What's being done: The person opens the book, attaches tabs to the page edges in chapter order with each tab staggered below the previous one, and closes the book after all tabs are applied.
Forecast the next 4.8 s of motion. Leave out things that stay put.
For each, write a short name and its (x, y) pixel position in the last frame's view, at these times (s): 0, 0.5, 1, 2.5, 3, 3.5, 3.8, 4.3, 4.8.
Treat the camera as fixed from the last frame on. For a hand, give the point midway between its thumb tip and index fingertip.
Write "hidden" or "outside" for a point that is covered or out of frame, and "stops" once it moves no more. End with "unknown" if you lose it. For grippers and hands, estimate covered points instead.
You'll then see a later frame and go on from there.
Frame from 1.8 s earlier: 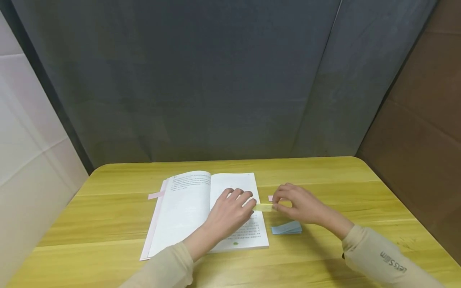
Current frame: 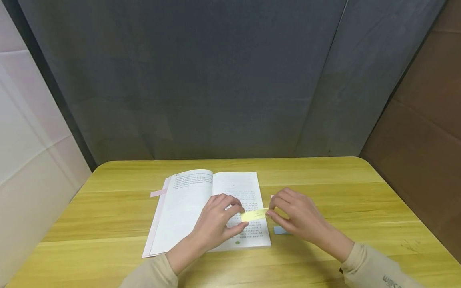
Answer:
yellow sticky tab pad: (254, 215) (254, 215) (253, 216) (254, 218) (257, 216) (264, 212) (270, 212) (276, 208) (285, 213)
single yellow sticky tab: hidden hidden hidden (256, 215) (259, 212) (266, 207) (273, 206) (289, 197) (302, 196)
left hand: (235, 217) (235, 218) (235, 219) (234, 219) (236, 217) (243, 214) (249, 212) (254, 209) (263, 211)
right hand: (258, 212) (258, 212) (255, 209) (252, 229) (258, 221) (269, 212) (276, 211) (296, 201) (306, 199)

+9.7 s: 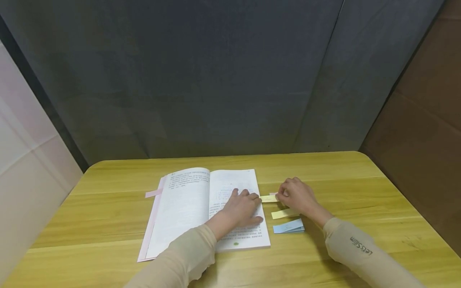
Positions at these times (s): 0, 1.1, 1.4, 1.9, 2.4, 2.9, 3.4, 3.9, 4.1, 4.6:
single yellow sticky tab: (269, 198) (267, 198) (268, 199) (268, 199) (268, 199) (268, 199) (268, 198) (268, 193) (267, 191) (231, 161)
left hand: (251, 209) (228, 238) (224, 241) (222, 241) (219, 239) (222, 243) (233, 237) (230, 232) (232, 235) (205, 231)
right hand: (268, 195) (265, 199) (258, 220) (254, 242) (256, 243) (256, 240) (258, 232) (259, 238) stops

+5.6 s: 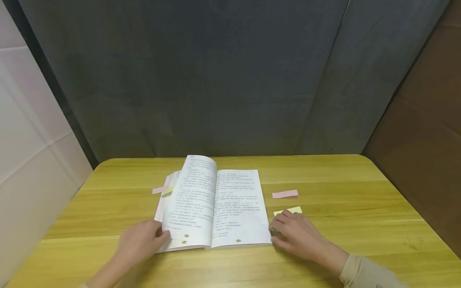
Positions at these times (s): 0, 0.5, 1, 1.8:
single yellow sticky tab: (168, 190) (171, 193) (157, 204) (157, 204)
left hand: (153, 236) (183, 223) (212, 237) (208, 234)

